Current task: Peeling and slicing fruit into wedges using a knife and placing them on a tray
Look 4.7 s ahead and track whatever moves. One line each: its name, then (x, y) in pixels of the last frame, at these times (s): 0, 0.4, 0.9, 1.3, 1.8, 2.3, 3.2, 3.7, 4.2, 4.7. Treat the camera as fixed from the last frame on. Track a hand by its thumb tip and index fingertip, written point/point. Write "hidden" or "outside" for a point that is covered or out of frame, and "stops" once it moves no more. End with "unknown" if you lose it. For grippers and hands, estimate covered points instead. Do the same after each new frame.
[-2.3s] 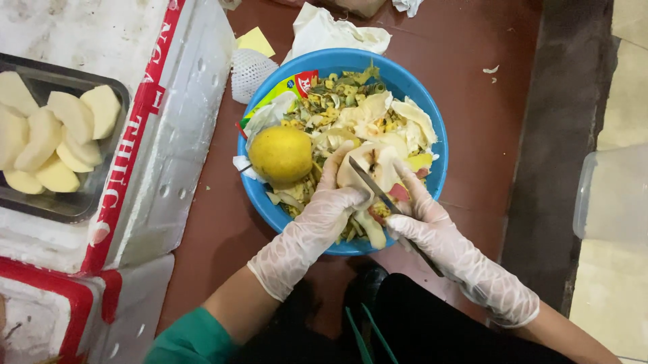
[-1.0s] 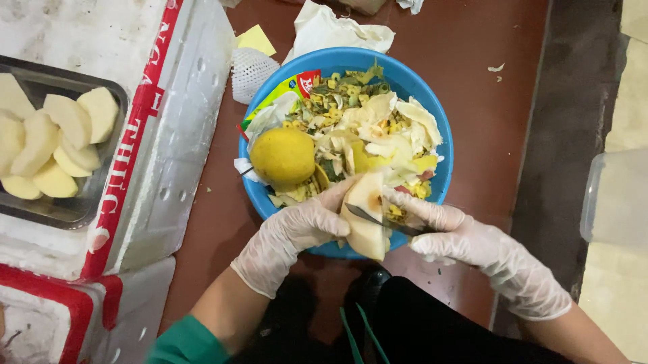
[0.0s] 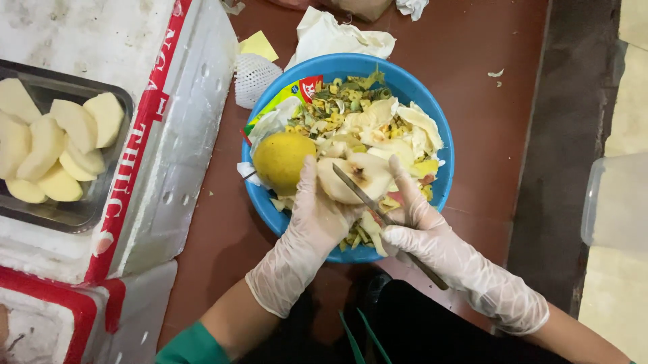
wooden-handled knife: (386, 220) (393, 219) (391, 217) (391, 218) (395, 221) (420, 211) (421, 206) (410, 207) (407, 211) (407, 223)
cut pear piece: (354, 178) (359, 175) (357, 174) (358, 178) (355, 183) (350, 198) (351, 188) (352, 200) (348, 210) (346, 209)
left hand: (307, 158)/(347, 150) (328, 169)/(354, 150) (336, 187)/(353, 156) (343, 198)/(338, 153) (366, 202)/(346, 148) (340, 190)/(338, 165) (351, 211)/(342, 159) (336, 198)/(345, 157) (330, 187)/(347, 174) (328, 176)/(348, 173)
right hand: (383, 231)/(396, 158) (389, 232)/(405, 155) (389, 228)/(392, 164) (390, 222)/(386, 167) (379, 230)/(381, 172) (408, 213)/(411, 154) (413, 196)/(405, 159) (402, 220)/(397, 163) (407, 210)/(390, 162) (411, 232)/(386, 186)

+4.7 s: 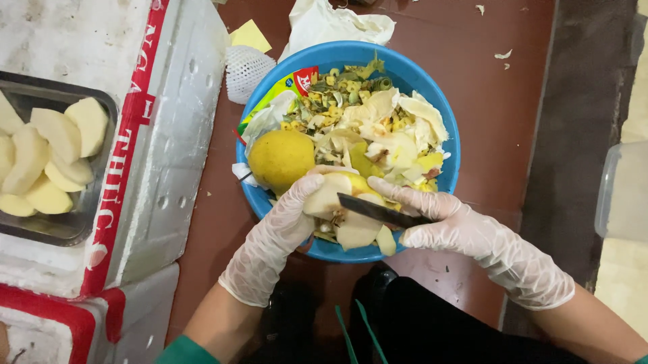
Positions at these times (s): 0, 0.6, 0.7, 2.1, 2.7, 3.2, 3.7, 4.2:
cut pear piece: (344, 205) (345, 211) (352, 197) (356, 224) (357, 208) (358, 210) (366, 202) (351, 187)
left hand: (323, 171)/(345, 167) (332, 164)/(363, 170) (322, 163)/(347, 162) (357, 182)/(379, 186) (368, 243)/(368, 179) (376, 243)/(368, 173) (378, 239)/(371, 166) (334, 171)/(344, 147)
right hand: (411, 230)/(384, 181) (394, 238)/(381, 192) (390, 239)/(382, 189) (395, 242)/(374, 180) (378, 244)/(377, 176) (375, 241)/(368, 186) (403, 211)/(392, 189) (400, 228)/(380, 170)

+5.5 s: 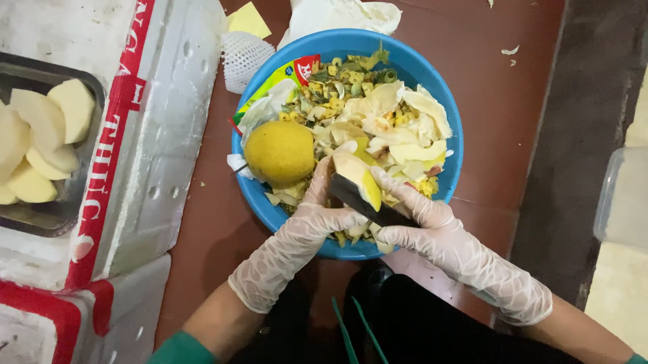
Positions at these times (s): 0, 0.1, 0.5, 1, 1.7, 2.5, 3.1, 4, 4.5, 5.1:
wooden-handled knife: (390, 216) (388, 214) (392, 209) (423, 205) (394, 207) (409, 218) (397, 209) (428, 190) (408, 206) (391, 196)
cut pear piece: (356, 182) (356, 182) (358, 185) (357, 192) (358, 205) (361, 196) (364, 204) (348, 179) (337, 166) (345, 172)
left hand: (363, 209)/(344, 149) (367, 213)/(345, 149) (372, 225)/(345, 150) (360, 233)/(356, 153) (372, 238)/(367, 165) (369, 231)/(356, 151) (378, 240)/(366, 172) (345, 184)/(334, 145) (331, 160)/(321, 138) (363, 188)/(324, 145)
right hand: (369, 231)/(367, 177) (371, 231)/(369, 179) (373, 213)/(371, 175) (412, 214)/(412, 143) (377, 222)/(373, 162) (421, 204)/(414, 146) (378, 227)/(372, 167) (428, 183)/(413, 153) (395, 216)/(395, 153) (364, 219)/(369, 161)

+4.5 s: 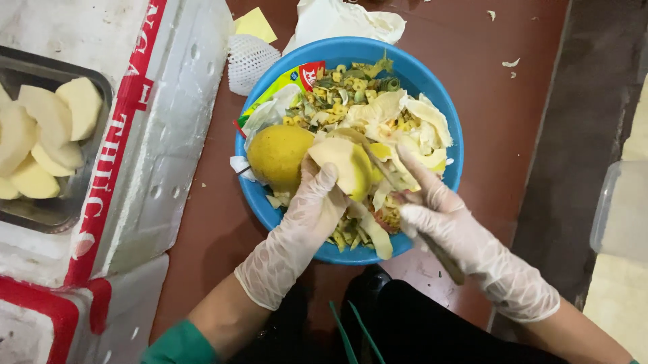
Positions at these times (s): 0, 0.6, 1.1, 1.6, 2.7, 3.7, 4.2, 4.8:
wooden-handled knife: (411, 207) (394, 197) (402, 202) (407, 205) (386, 212) (401, 210) (405, 206) (384, 211)
cut pear piece: (341, 167) (349, 173) (354, 179) (358, 181) (344, 171) (348, 178) (349, 178) (343, 164)
left hand: (336, 160)/(327, 140) (367, 189)/(330, 147) (369, 196)/(334, 146) (374, 209)/(338, 137) (337, 169)/(318, 156) (346, 188)/(323, 151) (340, 179)/(329, 145) (323, 156)/(334, 152)
right hand: (398, 216)/(399, 156) (367, 219)/(373, 163) (387, 212)/(385, 165) (397, 204)/(387, 164) (378, 224)/(376, 167) (389, 204)/(386, 164) (398, 197)/(387, 170) (362, 225)/(371, 158)

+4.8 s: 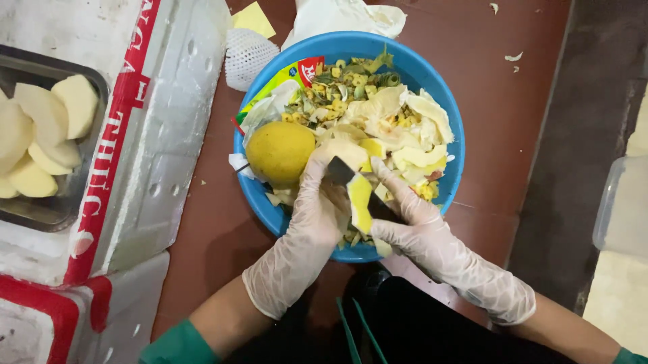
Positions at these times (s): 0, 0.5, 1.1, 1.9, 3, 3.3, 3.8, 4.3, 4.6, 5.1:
wooden-handled knife: (383, 209) (393, 191) (402, 166) (413, 167) (421, 169) (422, 167) (427, 165) (429, 171) (394, 166) (393, 159)
cut pear piece: (342, 162) (340, 142) (346, 120) (352, 107) (353, 111) (351, 106) (344, 121) (351, 135) (358, 126) (365, 131)
left hand: (321, 154)/(333, 149) (330, 139)/(328, 128) (334, 123)/(327, 104) (322, 103)/(337, 113) (314, 110)/(333, 111) (309, 103)/(331, 107) (308, 111)/(342, 117) (321, 117)/(355, 126) (356, 104)/(361, 110) (383, 125)/(370, 114)
right hand: (361, 225)/(370, 156) (376, 194)/(378, 142) (388, 174)/(392, 119) (407, 155)/(384, 138) (420, 137)/(404, 162) (418, 146)/(404, 126) (428, 150)/(410, 107) (422, 154)/(414, 139) (377, 181)/(382, 112) (377, 174)/(379, 123)

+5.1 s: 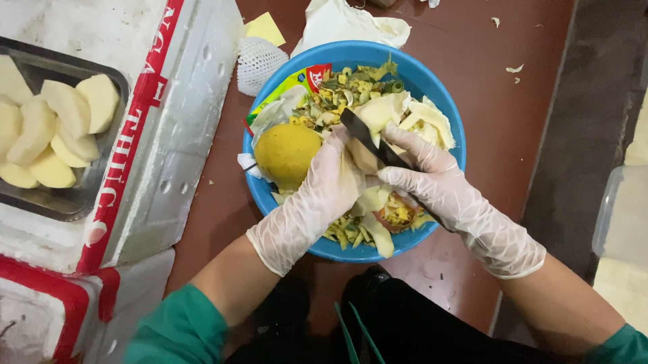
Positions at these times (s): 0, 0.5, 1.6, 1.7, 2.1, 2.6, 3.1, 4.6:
wooden-handled knife: (397, 163) (395, 171) (398, 170) (399, 171) (400, 164) (431, 156) (421, 162) (393, 172)
cut pear piece: (371, 134) (370, 139) (356, 119) (355, 118) (354, 116) (353, 119) (352, 124) (352, 135)
left hand: (388, 128)/(376, 120) (361, 115)/(366, 118) (381, 144)/(336, 101) (382, 142)/(332, 92) (380, 139)/(325, 80) (365, 132)/(330, 89) (330, 103)/(348, 110) (329, 115)/(349, 122)
right hand: (381, 177)/(384, 129) (386, 171)/(383, 135) (389, 147)/(382, 121) (391, 143)/(382, 120) (396, 135)/(385, 119) (427, 125)/(411, 153) (412, 160)/(408, 113) (376, 183)/(388, 121)

